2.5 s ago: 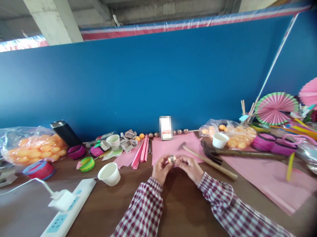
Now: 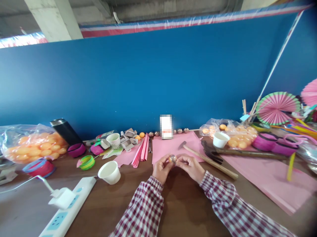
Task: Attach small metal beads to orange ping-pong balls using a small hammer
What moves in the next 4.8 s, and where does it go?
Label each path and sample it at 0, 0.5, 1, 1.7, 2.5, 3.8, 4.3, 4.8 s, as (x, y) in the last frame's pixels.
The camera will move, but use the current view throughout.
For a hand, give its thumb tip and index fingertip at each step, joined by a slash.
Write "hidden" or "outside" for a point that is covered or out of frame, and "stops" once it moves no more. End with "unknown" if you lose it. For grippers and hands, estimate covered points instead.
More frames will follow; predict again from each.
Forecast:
left hand: (174, 163)/(173, 154) (175, 163)/(174, 155) (174, 163)/(174, 154) (172, 161)/(172, 155) (171, 158)/(168, 154) stops
right hand: (177, 163)/(176, 165) (178, 163)/(178, 165) (178, 163)/(179, 165) (177, 161)/(178, 160) (185, 162)/(185, 164) (178, 166)/(179, 168) (178, 161)/(178, 165) (178, 161)/(177, 161)

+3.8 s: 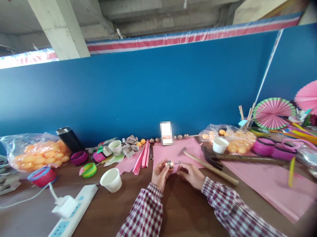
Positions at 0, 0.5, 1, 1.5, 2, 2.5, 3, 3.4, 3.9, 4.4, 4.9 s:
left hand: (169, 165)/(167, 160) (169, 165)/(168, 160) (170, 165)/(168, 160) (171, 166)/(169, 160) (173, 169)/(171, 161) (174, 169)/(172, 161) (174, 169)/(172, 161) (175, 170)/(173, 162) stops
right hand: (178, 173)/(179, 175) (178, 168)/(179, 171) (178, 167)/(177, 167) (179, 165)/(179, 165) (177, 169)/(178, 170) stops

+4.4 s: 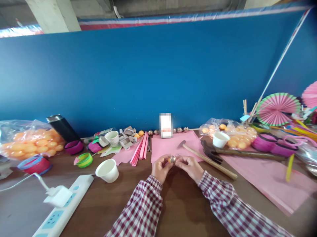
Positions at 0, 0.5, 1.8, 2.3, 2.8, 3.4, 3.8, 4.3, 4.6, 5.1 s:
orange ping-pong ball with metal studs: (172, 159) (173, 159) (172, 158) (173, 158) (170, 157) (169, 157) (169, 157) (158, 154) stops
small hammer with light wooden handle: (206, 158) (206, 158) (206, 158) (206, 158) (206, 158) (204, 157) (205, 157) (194, 155) (191, 158) (191, 158)
left hand: (175, 163)/(173, 156) (175, 162)/(174, 155) (172, 158)/(172, 153) (172, 158)/(173, 153) (172, 157)/(172, 153) (169, 155)/(167, 151) (172, 160)/(166, 150) (164, 154)/(159, 149) (164, 156)/(161, 150) (165, 158)/(161, 149)
right hand: (176, 163)/(177, 165) (176, 162)/(178, 163) (176, 160)/(174, 155) (176, 160)/(173, 154) (179, 158)/(174, 155) (197, 152)/(193, 151) (200, 153)/(197, 153) (186, 153)/(186, 150) (184, 155)/(183, 150) (183, 157)/(179, 148)

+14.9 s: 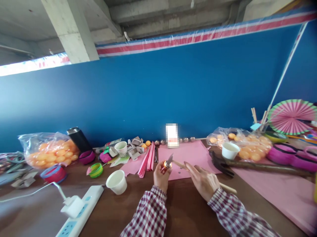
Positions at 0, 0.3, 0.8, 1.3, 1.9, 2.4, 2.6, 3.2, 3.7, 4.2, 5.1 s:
left hand: (172, 167)/(166, 160) (170, 166)/(166, 160) (170, 165)/(167, 160) (166, 163)/(165, 160) stops

